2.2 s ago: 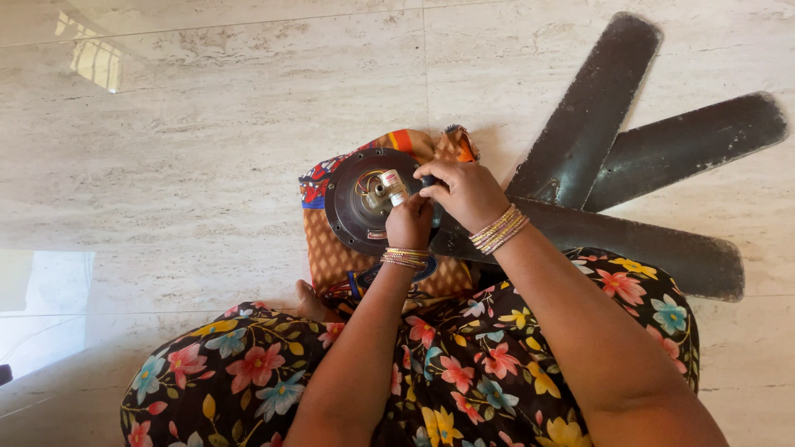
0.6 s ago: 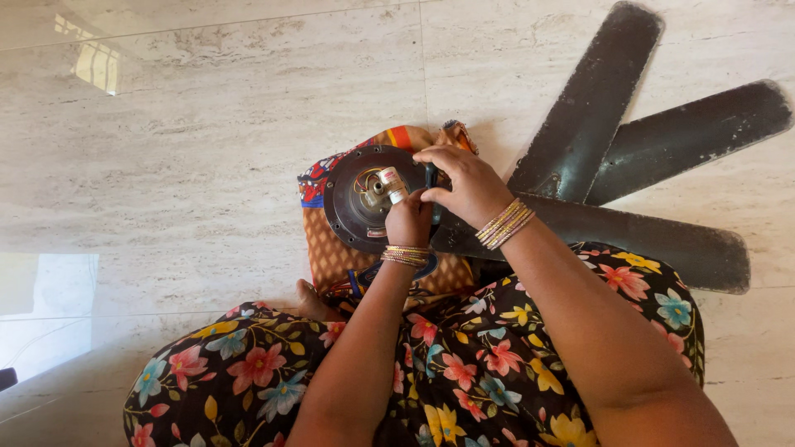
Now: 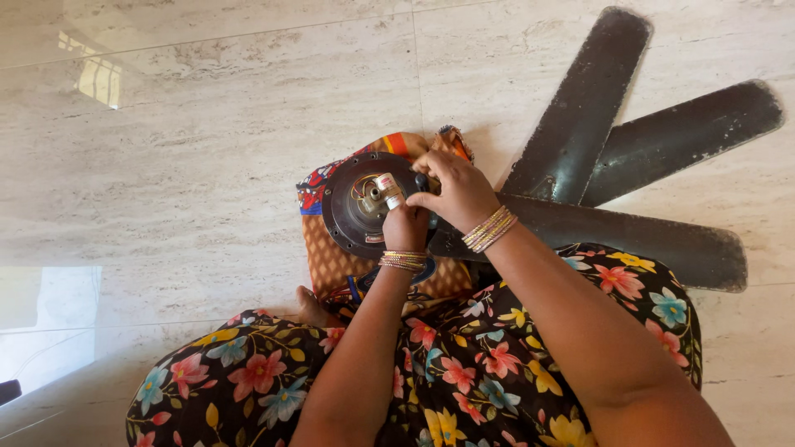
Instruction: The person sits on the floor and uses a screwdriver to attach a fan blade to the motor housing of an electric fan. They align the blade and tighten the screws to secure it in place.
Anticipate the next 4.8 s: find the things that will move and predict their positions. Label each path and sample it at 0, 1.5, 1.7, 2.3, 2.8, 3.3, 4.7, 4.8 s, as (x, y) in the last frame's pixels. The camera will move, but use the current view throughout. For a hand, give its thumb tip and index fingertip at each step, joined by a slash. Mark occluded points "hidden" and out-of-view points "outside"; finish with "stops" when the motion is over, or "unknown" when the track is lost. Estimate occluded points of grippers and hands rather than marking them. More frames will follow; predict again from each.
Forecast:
black-handled screwdriver: (421, 186) (426, 184) (426, 183) (428, 185) (699, 152) (675, 171) (609, 157) (623, 132)
dark brown fan blade: (581, 106) (581, 106) (581, 106) (581, 106) (581, 106) (581, 106) (596, 33) outside
left hand: (424, 202)/(421, 205) (429, 199)/(424, 205) (427, 199)/(424, 206) (430, 209)/(423, 202) (372, 246)/(368, 225) (338, 278)/(324, 251) (354, 301)/(341, 279) (353, 300)/(342, 282)
right hand: (408, 199)/(420, 169) (418, 190)/(423, 172) (417, 189)/(425, 172) (418, 187)/(428, 172) (773, 133)/(785, 116) (672, 142)/(677, 133) (593, 125)/(603, 128) (615, 100)/(627, 98)

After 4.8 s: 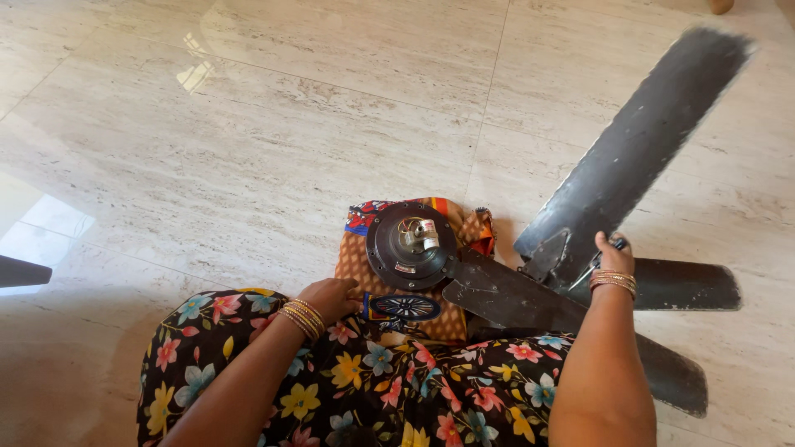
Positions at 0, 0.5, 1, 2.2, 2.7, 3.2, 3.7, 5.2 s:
black-handled screwdriver: (600, 258) (603, 228) (462, 262) (433, 262) (454, 218) (430, 198) (429, 201) (499, 251)
dark brown fan blade: (634, 159) (598, 102) (303, 195) (186, 178) (183, 182) (173, 176) (167, 180) (181, 169)
round fan motor housing with one blade: (411, 246) (411, 246) hidden (412, 242) (418, 248) (417, 243) (419, 245) (430, 243)
left hand: (360, 308)/(354, 292) (366, 274)/(358, 243) (368, 269)/(371, 267) (268, 210)/(269, 212) (273, 214)/(275, 216) (276, 211)/(279, 213) (275, 211)/(277, 211) (283, 207)/(286, 209)
right hand: (598, 233)/(607, 235) (584, 213)/(595, 211) (442, 263)/(442, 249) (431, 258)/(431, 254) (441, 219)/(442, 215) (425, 204)/(421, 194) (421, 206)/(416, 199) (500, 255)/(496, 247)

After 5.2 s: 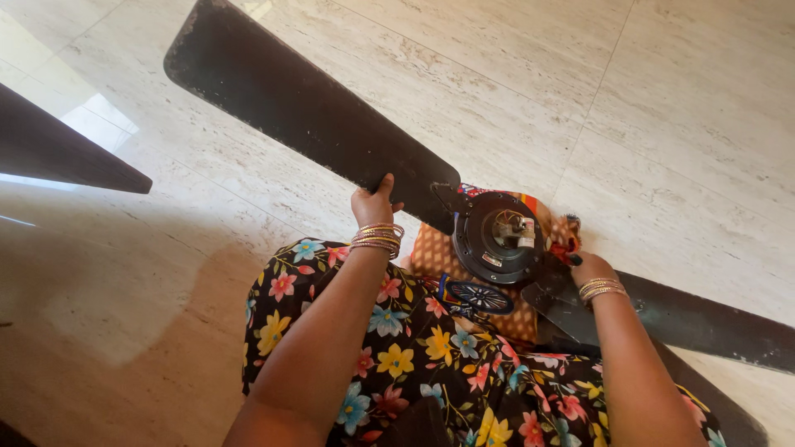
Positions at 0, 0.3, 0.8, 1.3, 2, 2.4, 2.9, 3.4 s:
black-handled screwdriver: (573, 260) (567, 270) (570, 269) (554, 245) (505, 223) stops
right hand: (574, 264)/(568, 256) (577, 280)/(568, 258) (577, 280)/(576, 268) (545, 234)/(552, 226) (500, 223)/(508, 213) (500, 224)/(510, 215) (500, 225)/(510, 217) (500, 231)/(506, 219)

